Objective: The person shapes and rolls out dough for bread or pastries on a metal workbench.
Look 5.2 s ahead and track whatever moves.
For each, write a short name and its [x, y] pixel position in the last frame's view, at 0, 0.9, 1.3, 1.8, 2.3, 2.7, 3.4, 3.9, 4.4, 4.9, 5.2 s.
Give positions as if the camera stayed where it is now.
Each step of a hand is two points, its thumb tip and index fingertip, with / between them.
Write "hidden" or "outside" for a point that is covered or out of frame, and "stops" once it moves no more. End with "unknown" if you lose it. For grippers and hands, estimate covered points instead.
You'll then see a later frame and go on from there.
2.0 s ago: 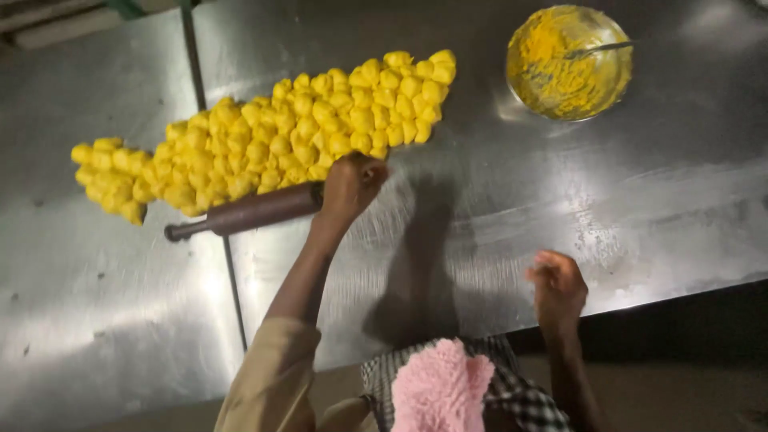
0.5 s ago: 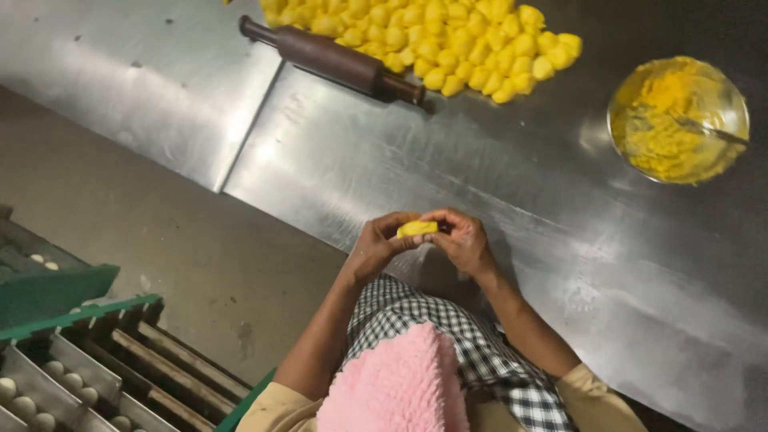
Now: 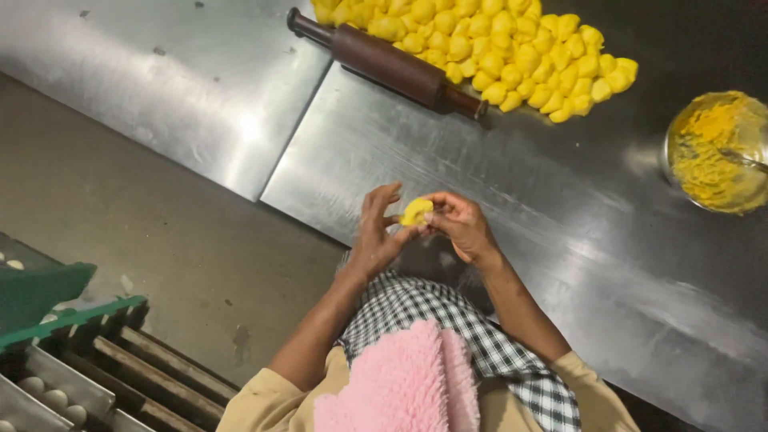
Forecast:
dark wooden rolling pin: [386, 66] [386, 66] [386, 66] [386, 66] [386, 66] [408, 45] outside outside stops
yellow dough piece: [416, 212] [367, 151] [357, 131] [349, 128] [356, 117] [362, 109] stops
yellow dough piece: hidden hidden hidden hidden hidden hidden hidden hidden [403, 84] [387, 148] [388, 144]
left hand: [418, 227]/[412, 195] [360, 147]/[354, 148] [347, 133]/[335, 131] [356, 155]/[349, 129] [382, 75]/[381, 52] [447, 83]/[471, 49] outside [371, 0]/outside [396, 86]/[405, 74] [386, 153]/[374, 147] [377, 146]/[371, 145]
right hand: [429, 214]/[421, 202] [363, 141]/[359, 135] [357, 116]/[353, 109] [374, 126]/[349, 104] [415, 153]/[412, 124] [589, 202]/[597, 194] [492, 155]/[489, 143] [491, 172]/[490, 157] [450, 137]/[452, 118] [394, 148]/[393, 140] [392, 136]/[394, 125]

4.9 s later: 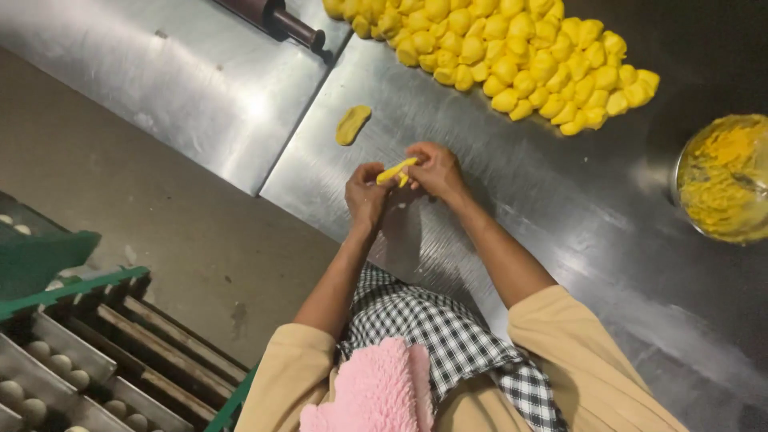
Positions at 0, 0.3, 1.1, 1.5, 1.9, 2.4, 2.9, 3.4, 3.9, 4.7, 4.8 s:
yellow dough piece: [397, 172] [396, 166] [410, 156] [403, 141] [412, 133] [407, 150] stops
yellow dough piece: hidden hidden hidden hidden hidden hidden [558, 9] [519, 238] [465, 245] [438, 160] [438, 160]
left hand: [397, 179]/[385, 170] [388, 169]/[382, 167] [404, 168]/[402, 160] [408, 179]/[405, 151] [410, 178]/[408, 151] [472, 2]/outside [473, 57]/[498, 35] [472, 231]/[462, 216] [441, 232]/[433, 221] [421, 159]/[413, 157] [442, 119]/[440, 109]
right hand: [405, 172]/[404, 163] [404, 160]/[407, 149] [416, 148]/[419, 142] [431, 149]/[412, 130] [434, 156]/[410, 137] [514, 202]/[507, 184] [524, 182]/[515, 172] [487, 227]/[487, 200] [447, 223]/[442, 215] [456, 182]/[449, 164] [476, 205]/[477, 189]

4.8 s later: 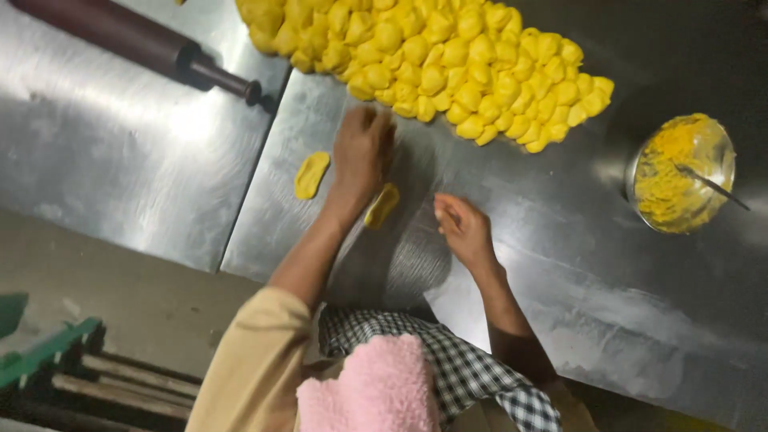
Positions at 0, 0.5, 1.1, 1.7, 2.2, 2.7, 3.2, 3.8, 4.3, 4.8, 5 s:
yellow dough piece: hidden hidden hidden [410, 194] [391, 191] [400, 189] [367, 173] stops
yellow dough piece: hidden hidden hidden hidden hidden hidden hidden [428, 185] [417, 225] [406, 206] [410, 197]
left hand: [389, 133]/[386, 122] [396, 46]/[400, 35] [376, 1]/outside [421, 208]/[415, 198] [387, 207]/[378, 206] [388, 187]/[376, 188] outside [407, 187]/[407, 177] [408, 230]/[405, 229] [400, 219]/[389, 221] [401, 210]/[385, 212]
right hand: [436, 216]/[435, 198] [482, 249]/[478, 239] [455, 241]/[446, 233] [437, 208]/[428, 184] [395, 190]/[392, 180] [418, 182]/[422, 164] [473, 253]/[474, 245] [440, 189]/[431, 164] [419, 216]/[413, 211] [403, 192]/[414, 175] [410, 181]/[419, 172]

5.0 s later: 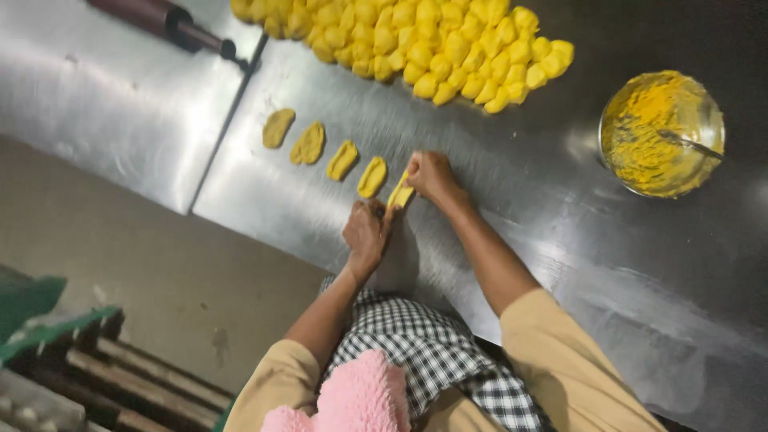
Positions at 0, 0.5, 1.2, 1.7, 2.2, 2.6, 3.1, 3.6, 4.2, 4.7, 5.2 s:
yellow dough piece: [401, 192] [352, 177] stops
yellow dough piece: hidden hidden [421, 186] [385, 225] [377, 207] [344, 131] stops
yellow dough piece: hidden hidden hidden hidden hidden hidden outside [382, 212] [393, 206] [384, 155] [384, 155]
left hand: [392, 205]/[378, 208] [395, 49]/[396, 31] [416, 192]/[418, 180] [383, 225]/[373, 219] [372, 220]/[367, 224] [383, 93]/[382, 89] [376, 32]/[390, 14] [387, 215]/[382, 205] [388, 209]/[381, 208] [377, 121]/[372, 120] outside
right hand: [406, 181]/[415, 172] [481, 250]/[484, 245] [450, 190]/[445, 167] [395, 212]/[391, 206] [386, 196]/[394, 183] [455, 232]/[456, 224] [480, 275]/[483, 268] [397, 214]/[395, 199] [398, 192]/[400, 182] [442, 206]/[446, 192] [474, 247]/[477, 244]

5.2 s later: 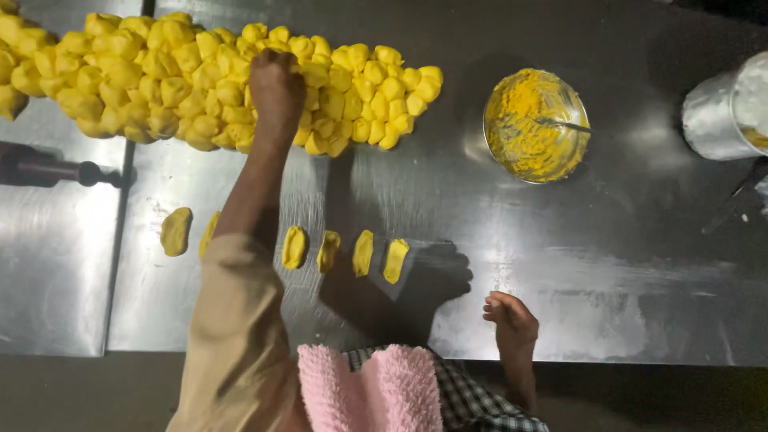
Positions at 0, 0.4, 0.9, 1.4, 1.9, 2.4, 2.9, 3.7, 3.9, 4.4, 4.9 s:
yellow dough piece: hidden [422, 284] [409, 269] stops
yellow dough piece: hidden hidden hidden hidden hidden [327, 129] [414, 298] [397, 261] [405, 253] stops
left hand: [306, 84]/[297, 67] [409, 274]/[405, 254] [401, 268]/[395, 269] [394, 259]/[386, 259] [289, 61]/[282, 48] [315, 139]/[307, 111] [422, 312]/[418, 301] [392, 289]/[386, 293] [350, 246]/[348, 249] [268, 48]/[271, 43] [322, 187]/[324, 169]
right hand: [498, 297]/[498, 290] [438, 272]/[433, 245] [401, 241]/[400, 235] [427, 239]/[425, 227] [500, 298]/[501, 288] [462, 258]/[458, 249] [430, 316]/[418, 298] [401, 261]/[404, 250] [438, 258]/[435, 239] [517, 294]/[504, 282] [450, 246]/[445, 231]

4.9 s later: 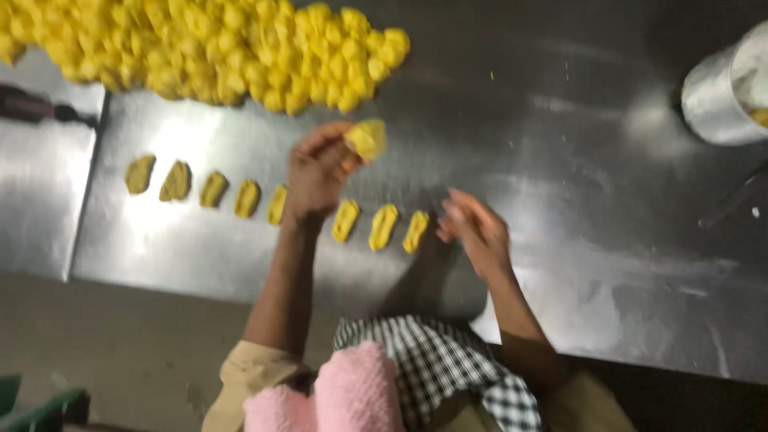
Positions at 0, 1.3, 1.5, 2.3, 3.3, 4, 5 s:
yellow dough piece: [366, 139] [398, 254] [419, 253] stops
yellow dough piece: hidden hidden hidden [306, 72] [386, 372] [346, 302] [346, 302]
left hand: [339, 142]/[343, 124] [391, 279]/[384, 280] [388, 247]/[371, 250] [309, 74]/[310, 64] [393, 286]/[385, 284] [307, 136]/[307, 125] [405, 280]/[407, 269]
right hand: [461, 215]/[456, 201] [403, 242]/[401, 229] [458, 238]/[458, 217] [495, 269]/[496, 261] [397, 262]/[395, 252] [512, 273]/[514, 263] [412, 265]/[409, 256]

